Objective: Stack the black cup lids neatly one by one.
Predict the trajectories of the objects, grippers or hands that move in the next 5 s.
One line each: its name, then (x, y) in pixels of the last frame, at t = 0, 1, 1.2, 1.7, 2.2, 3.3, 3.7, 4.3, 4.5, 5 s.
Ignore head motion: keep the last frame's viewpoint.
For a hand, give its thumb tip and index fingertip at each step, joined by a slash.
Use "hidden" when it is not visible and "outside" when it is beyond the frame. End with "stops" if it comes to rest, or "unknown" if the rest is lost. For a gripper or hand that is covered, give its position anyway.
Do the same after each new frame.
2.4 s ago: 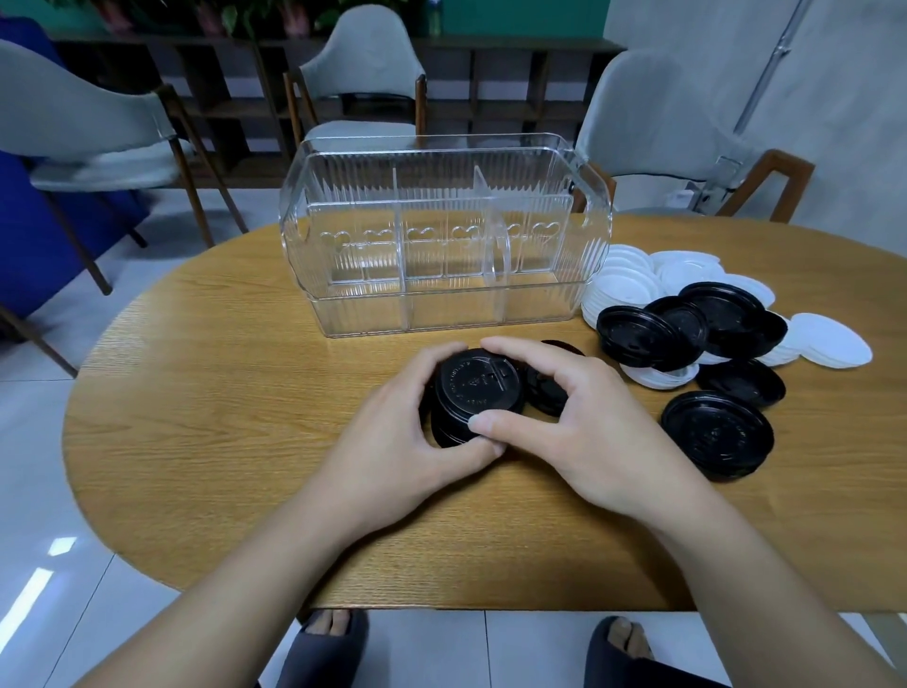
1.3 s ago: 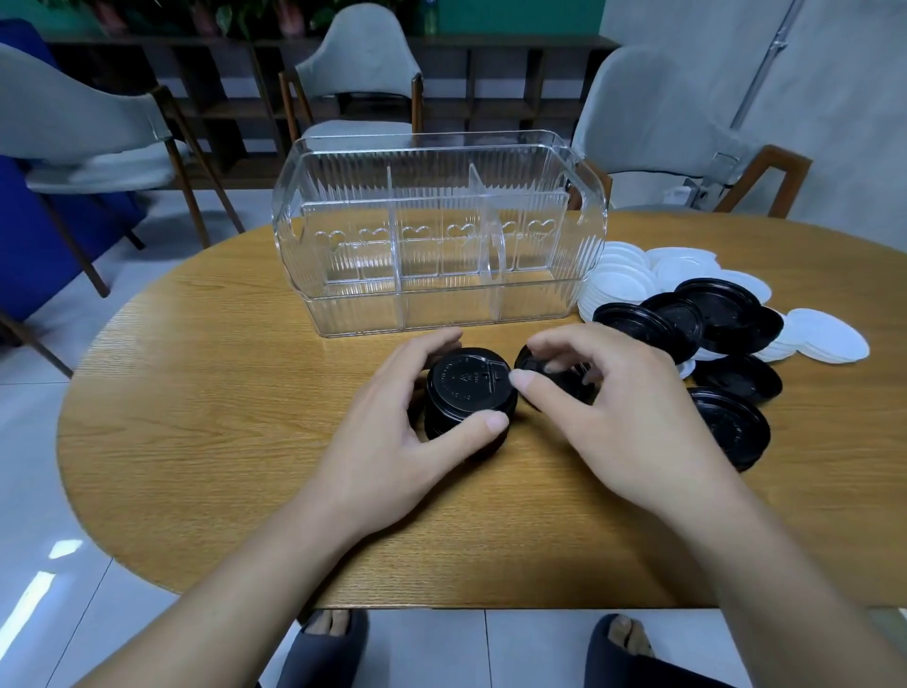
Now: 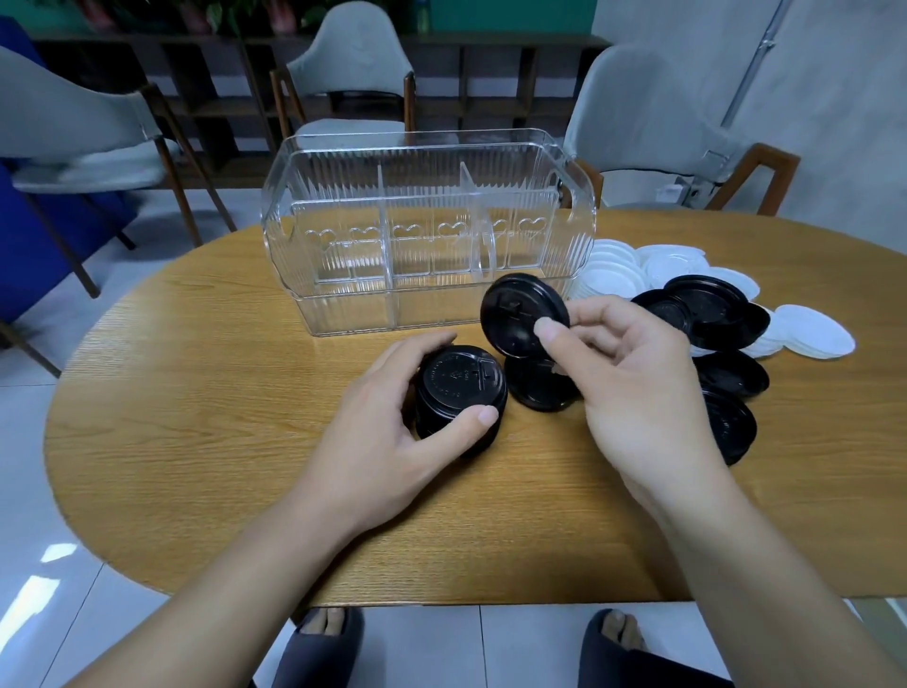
black cup lid: (524, 315) (459, 334) (473, 345) (485, 349) (463, 376) stops
black cup lid: (541, 384) (541, 384) (541, 384) (541, 384) (541, 384) (541, 384) (536, 374) (541, 372) (530, 336) (495, 303)
left hand: (487, 413)/(459, 338) (478, 384)/(431, 293) (478, 391)/(432, 285) (494, 433)/(438, 296) (494, 435)/(452, 324) (489, 431)/(458, 336) (493, 433)/(457, 334) (493, 431)/(458, 331) (495, 433)/(455, 321) (508, 383)/(453, 275)
right hand: (547, 327)/(548, 328) (485, 367)/(518, 298) (479, 389)/(499, 296) (485, 383)/(501, 308) (457, 410)/(467, 337) (462, 417)/(481, 332) (536, 379)/(530, 367) (522, 394)/(532, 402) (540, 350)/(546, 364) (532, 331)/(531, 305)

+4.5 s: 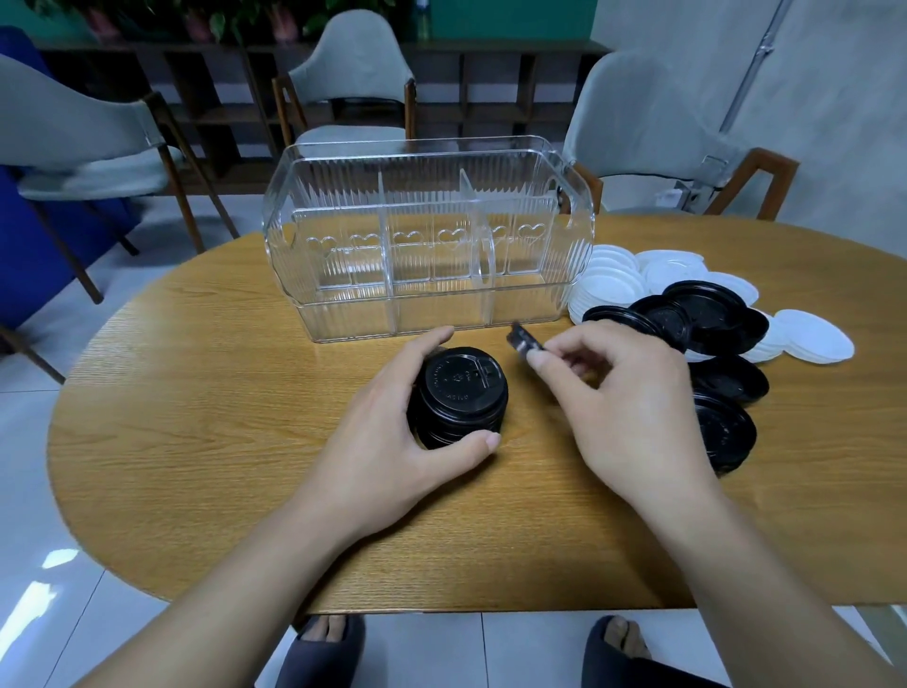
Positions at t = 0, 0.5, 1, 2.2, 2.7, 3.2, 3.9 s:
black cup lid: (529, 343) (492, 312) (479, 345) (462, 384) (462, 384) (483, 378) (510, 369)
left hand: (495, 440)/(454, 328) (508, 390)/(452, 283) (471, 401)/(456, 297) (491, 443)/(443, 317) (491, 453)/(444, 323) (505, 439)/(480, 327) (538, 426)/(509, 326)
right hand: (539, 357)/(545, 371) (530, 339)/(530, 313) (492, 390)/(507, 290) (479, 425)/(475, 351) (461, 433)/(482, 338) (479, 420)/(491, 334) (594, 364)/(604, 343)

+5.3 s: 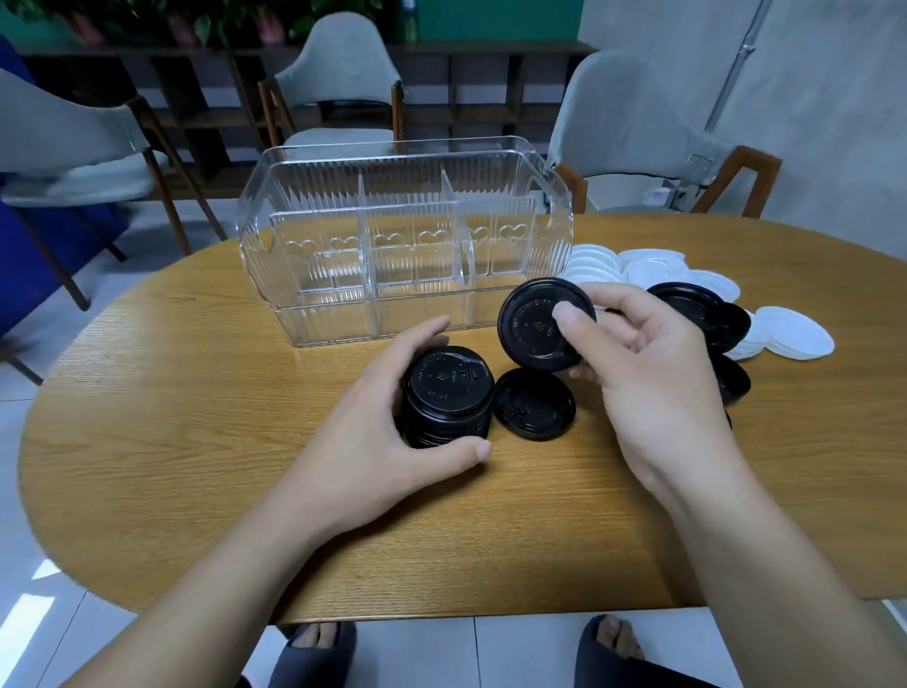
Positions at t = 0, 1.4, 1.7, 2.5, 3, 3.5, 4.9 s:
black cup lid: (546, 323) (455, 363) (447, 379) (447, 379) (447, 379) (447, 379) hidden
black cup lid: (534, 404) (534, 404) (534, 404) (534, 404) (531, 403) (527, 391) (460, 332)
left hand: (485, 450)/(451, 319) (488, 450)/(430, 312) (475, 443)/(427, 314) (477, 435)/(434, 323) (469, 400)/(451, 332) (470, 404)/(460, 346) (461, 384)/(426, 304)
right hand: (567, 313)/(568, 299) (464, 395)/(465, 329) (459, 417)/(451, 346) (465, 421)/(475, 321) (503, 428)/(512, 381) (505, 419)/(517, 425) (480, 372)/(506, 285)

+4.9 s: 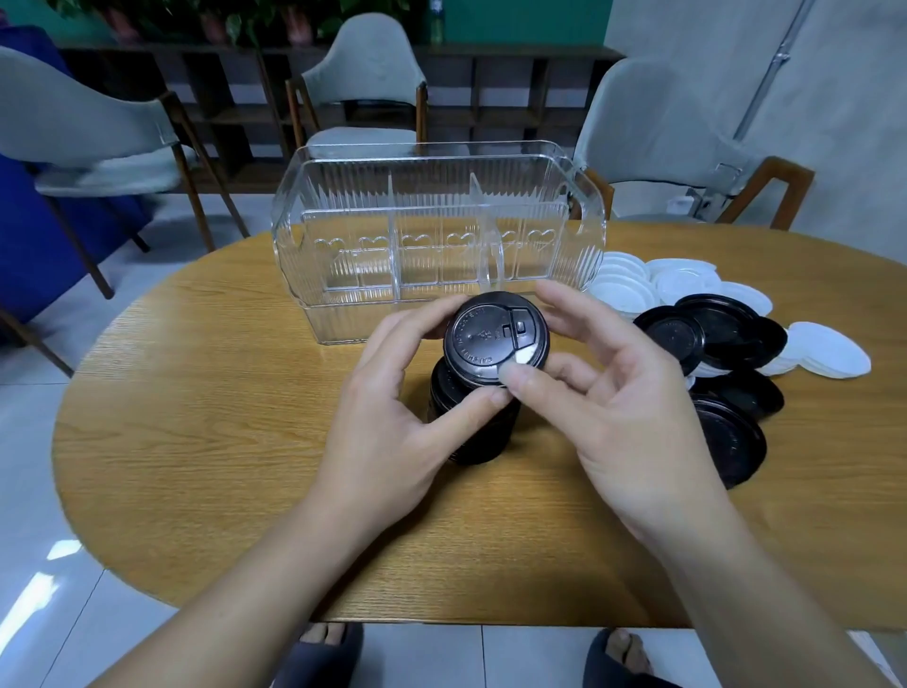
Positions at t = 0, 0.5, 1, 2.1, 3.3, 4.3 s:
black cup lid: (496, 338) (486, 359) (478, 377) (487, 383) (559, 366) (559, 366)
black cup lid: (669, 338) (669, 338) (669, 338) (669, 338) (673, 342) (624, 312)
left hand: (494, 389)/(460, 307) (497, 416)/(456, 321) (503, 446)/(464, 342) (507, 442)/(470, 313) (619, 411)/(585, 334) (613, 409)/(559, 282)
right hand: (515, 378)/(543, 291) (486, 394)/(505, 332) (482, 405)/(488, 351) (486, 422)/(492, 344) (709, 371)/(681, 338) (663, 336)/(661, 318)

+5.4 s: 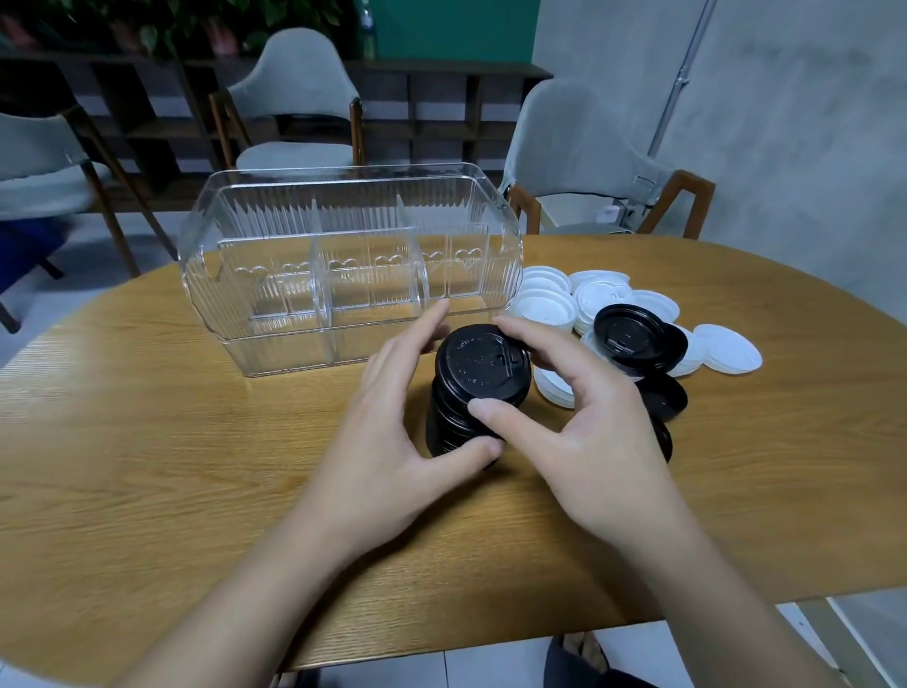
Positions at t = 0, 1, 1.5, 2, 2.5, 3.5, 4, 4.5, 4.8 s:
black cup lid: (482, 366) (474, 390) (479, 395) stops
black cup lid: (659, 438) (659, 438) (644, 443) (632, 447) (582, 425) (544, 415) (537, 416) (558, 368) (547, 343)
left hand: (495, 444)/(447, 311) (501, 448)/(447, 334) (506, 446)/(459, 329) (516, 428)/(495, 348) (508, 430)/(488, 353) (491, 437)/(472, 358) (491, 439)/(473, 359) (489, 438)/(471, 354) (492, 443)/(460, 338)
right hand: (485, 409)/(501, 326) (469, 430)/(481, 361) (487, 423)/(513, 336) (584, 458)/(628, 447) (553, 443)/(555, 449) (540, 430)/(532, 407) (526, 432)/(530, 440) (560, 385)/(564, 389) (591, 347)/(564, 345)

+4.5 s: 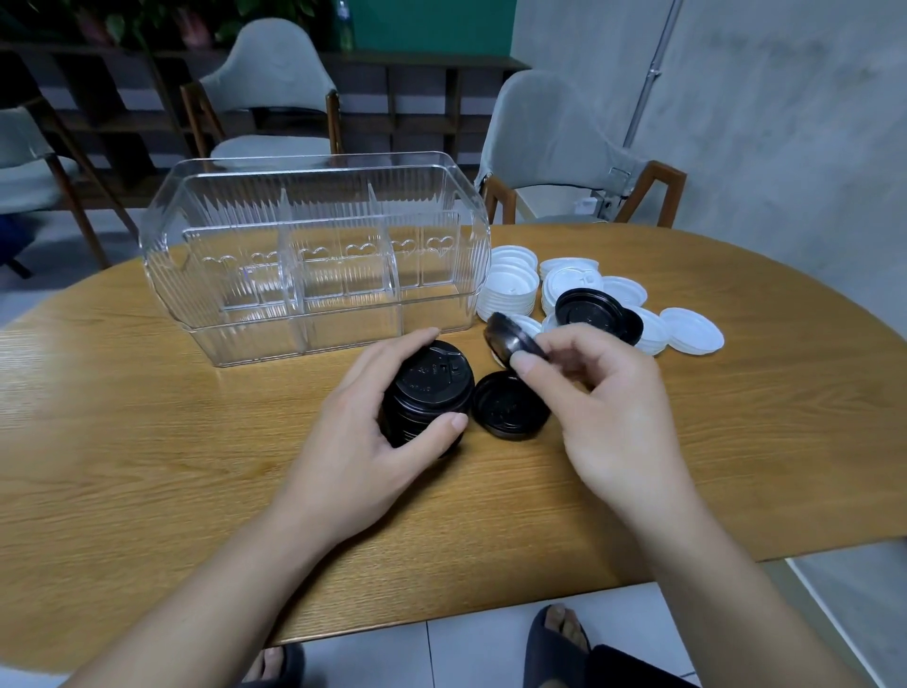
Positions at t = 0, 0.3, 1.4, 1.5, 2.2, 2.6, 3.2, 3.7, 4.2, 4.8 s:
black cup lid: (514, 343) (505, 320) (433, 351) (435, 351) (427, 379) (428, 380) (428, 378) (414, 368) stops
black cup lid: (510, 403) (510, 403) (510, 403) (510, 403) (510, 403) (510, 403) (510, 403) (505, 404) (500, 397) (498, 325)
left hand: (455, 417)/(436, 335) (457, 421)/(425, 320) (438, 401)/(408, 318) (450, 405)/(409, 319) (455, 431)/(420, 332) (453, 434)/(420, 333) (464, 440)/(425, 338) (441, 396)/(410, 335) (447, 400)/(412, 337) (460, 401)/(408, 309)
right hand: (523, 364)/(526, 367) (551, 325)/(527, 325) (427, 398)/(457, 311) (430, 394)/(456, 313) (444, 416)/(437, 340) (435, 419)/(438, 341) (431, 429)/(454, 330) (481, 440)/(491, 408) (481, 439)/(512, 433) (528, 335)/(539, 300)

